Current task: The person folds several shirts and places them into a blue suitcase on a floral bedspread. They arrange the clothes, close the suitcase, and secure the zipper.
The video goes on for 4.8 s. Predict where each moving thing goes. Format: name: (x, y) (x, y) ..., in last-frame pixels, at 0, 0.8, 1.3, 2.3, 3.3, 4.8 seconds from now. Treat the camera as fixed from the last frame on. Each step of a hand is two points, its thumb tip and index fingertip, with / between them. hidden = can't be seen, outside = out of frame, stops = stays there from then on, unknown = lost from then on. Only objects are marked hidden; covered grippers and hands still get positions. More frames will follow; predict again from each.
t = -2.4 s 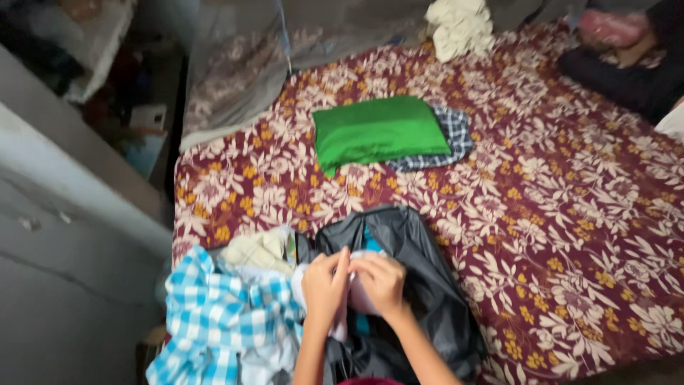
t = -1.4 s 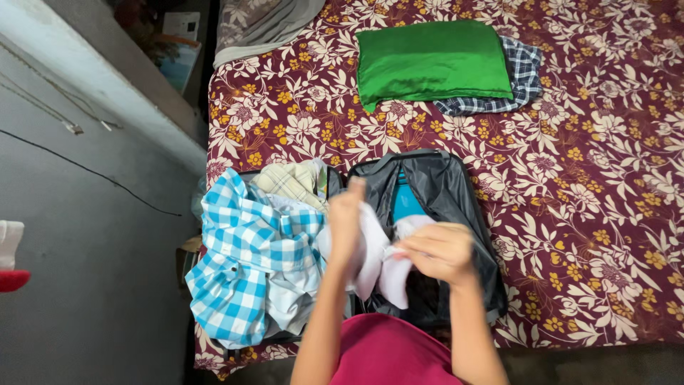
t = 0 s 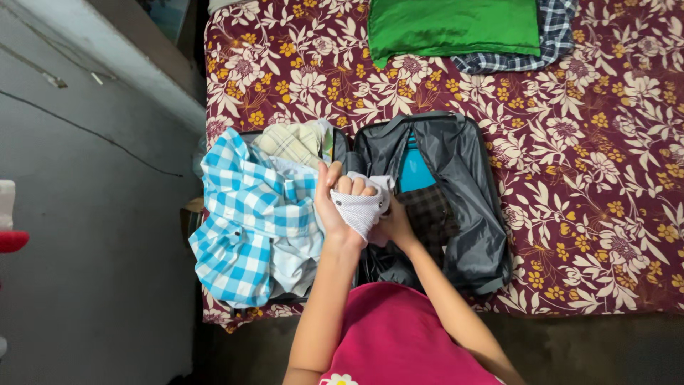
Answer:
pale lavender button-up shirt: (363, 209) (348, 235) (261, 226) stops
dark brown plaid shirt: (427, 214) (427, 214) (427, 214) (444, 187) (404, 99) (468, 160)
left hand: (318, 163)/(331, 187) (340, 266)/(288, 199) (316, 215)/(289, 190) (427, 212)/(420, 189) (398, 164)/(388, 160) (399, 191)/(381, 168)
right hand: (368, 213)/(373, 189) (366, 206)/(364, 178) (358, 263)/(359, 243) (429, 234)/(427, 226) (439, 174)/(401, 175) (470, 167)/(465, 134)

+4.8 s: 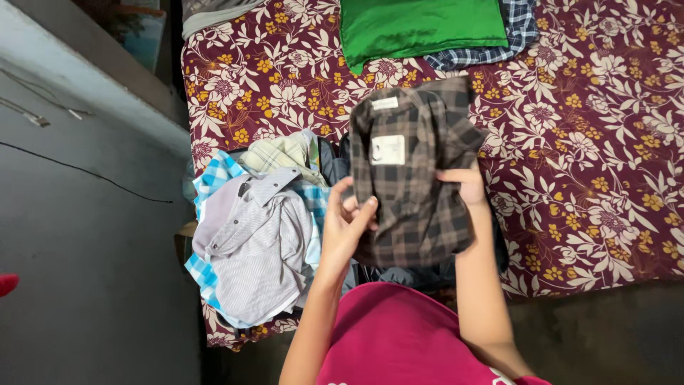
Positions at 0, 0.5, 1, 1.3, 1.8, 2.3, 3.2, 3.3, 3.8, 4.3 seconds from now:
dark brown plaid shirt: (411, 176) (353, 152) (371, 179) (380, 197) (366, 195) (339, 193) (331, 181) (331, 178) (352, 177) (373, 189)
left hand: (373, 202)/(355, 180) (386, 160)/(360, 118) (386, 189)/(378, 177) (387, 198)/(385, 192) (354, 185)/(363, 177) (357, 191)/(358, 188) (356, 190)/(354, 185) (357, 191)/(355, 185) (372, 192)/(371, 185) (392, 213)/(385, 207)
right hand: (440, 170)/(433, 138) (395, 189)/(394, 161) (392, 168)/(396, 168) (405, 206)/(413, 188) (387, 169)/(389, 164) (371, 188)/(366, 183) (367, 192)/(366, 187) (369, 194)/(376, 182) (388, 187)/(385, 178) (412, 174)/(406, 169)

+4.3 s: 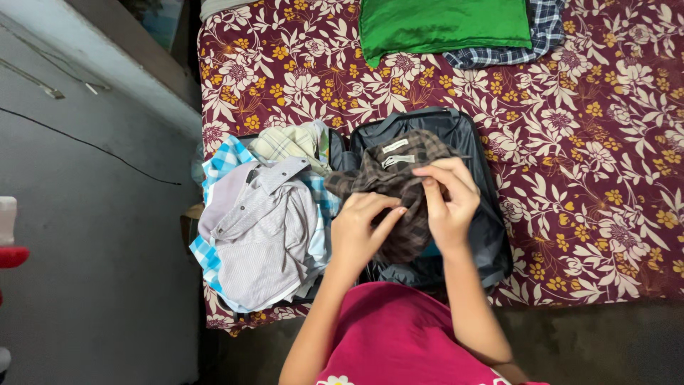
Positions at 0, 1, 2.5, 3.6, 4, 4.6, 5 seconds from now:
dark brown plaid shirt: (395, 190) (389, 168) (368, 182) (373, 186) (380, 184) (374, 187) (369, 184)
left hand: (402, 212)/(395, 205) (391, 195)/(384, 192) (373, 194)/(373, 189) (381, 199)/(381, 195) (390, 198)/(388, 195) (381, 190)/(378, 190) (386, 188)/(389, 187)
right hand: (425, 174)/(420, 169) (428, 159)/(425, 159) (386, 187)/(387, 181) (393, 200)/(402, 176) (411, 190)/(407, 183) (424, 178)/(432, 171) (405, 187)/(413, 189)

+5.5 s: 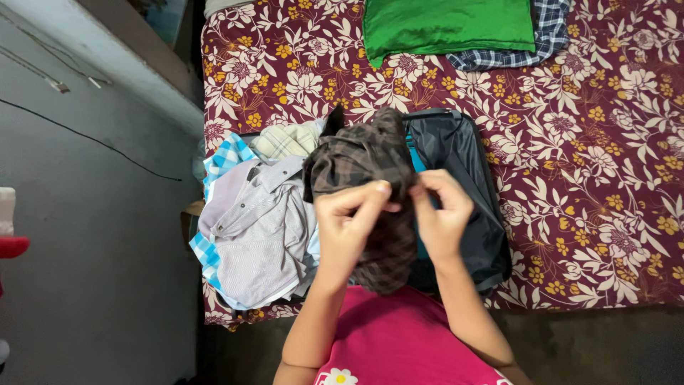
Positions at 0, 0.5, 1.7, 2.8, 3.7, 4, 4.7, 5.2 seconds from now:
dark brown plaid shirt: (369, 182) (368, 192) (375, 208) (368, 193) (375, 200) (374, 212) (397, 191) (400, 207)
left hand: (384, 187)/(391, 187) (381, 177)/(379, 173) (389, 187)/(393, 186) (383, 193)/(381, 186) (388, 192)/(387, 188) (368, 172)/(367, 170) (384, 203)/(363, 184) (377, 209)/(364, 201)
right hand: (412, 181)/(418, 183) (402, 192)/(407, 184) (406, 188)/(411, 181) (398, 190)/(404, 185) (410, 179)/(445, 152) (386, 210)/(408, 194) (444, 169)/(428, 162) (486, 159)/(472, 168)

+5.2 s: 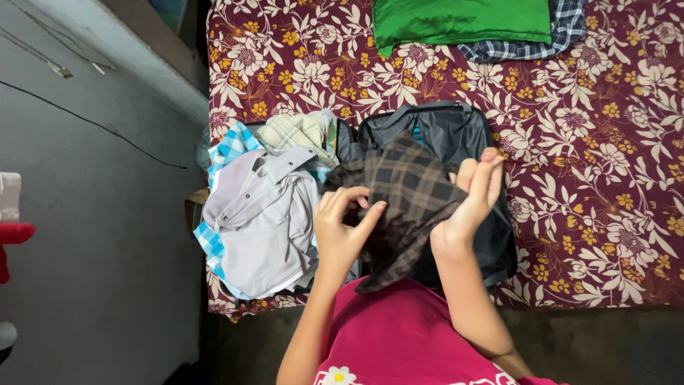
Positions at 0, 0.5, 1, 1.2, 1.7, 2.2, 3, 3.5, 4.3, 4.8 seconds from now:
dark brown plaid shirt: (404, 203) (399, 210) (388, 199) (386, 200) (385, 190) (387, 196) (397, 201) (388, 206) (381, 186) (383, 194)
left hand: (381, 205)/(367, 196) (381, 195)/(380, 195) (386, 187)/(389, 185) (383, 187)/(386, 185) (383, 191)/(378, 187) (386, 195)/(390, 186) (386, 202)/(381, 195) (390, 193)/(390, 184) (386, 194)/(381, 185) (380, 194)/(373, 191)
right hand: (495, 156)/(480, 165) (443, 146)/(441, 140) (401, 190)/(407, 180) (399, 191)/(405, 184) (396, 193)/(399, 190) (404, 184)/(411, 180) (434, 172)/(442, 161) (405, 188)/(408, 178) (400, 183)/(402, 183) (392, 187)/(392, 185)

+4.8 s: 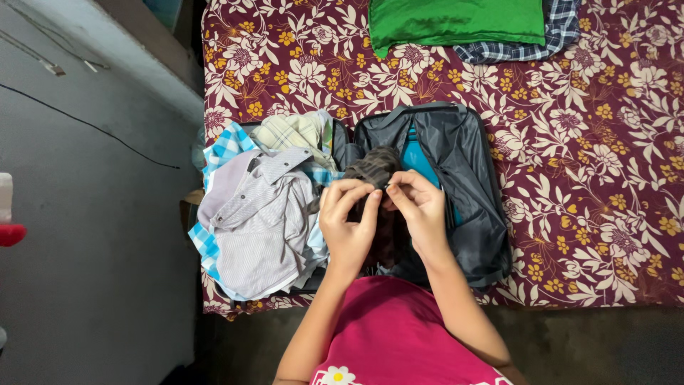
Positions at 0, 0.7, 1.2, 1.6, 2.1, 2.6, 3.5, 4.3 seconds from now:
dark brown plaid shirt: (381, 192) (382, 193) (385, 196) (392, 202) (387, 197) (386, 199) (385, 192) (384, 198)
left hand: (377, 193)/(370, 189) (377, 193)/(374, 187) (382, 197)/(381, 191) (389, 206)/(384, 202) (373, 185)/(375, 185) (383, 195)/(383, 192) (383, 201)/(385, 192) (396, 208)/(391, 196)
right hand: (389, 186)/(389, 184) (387, 189)/(394, 184) (396, 191)/(407, 184) (425, 180)/(431, 168) (403, 187)/(405, 185) (393, 194)/(397, 188) (396, 203)/(409, 183) (415, 186)/(446, 187)

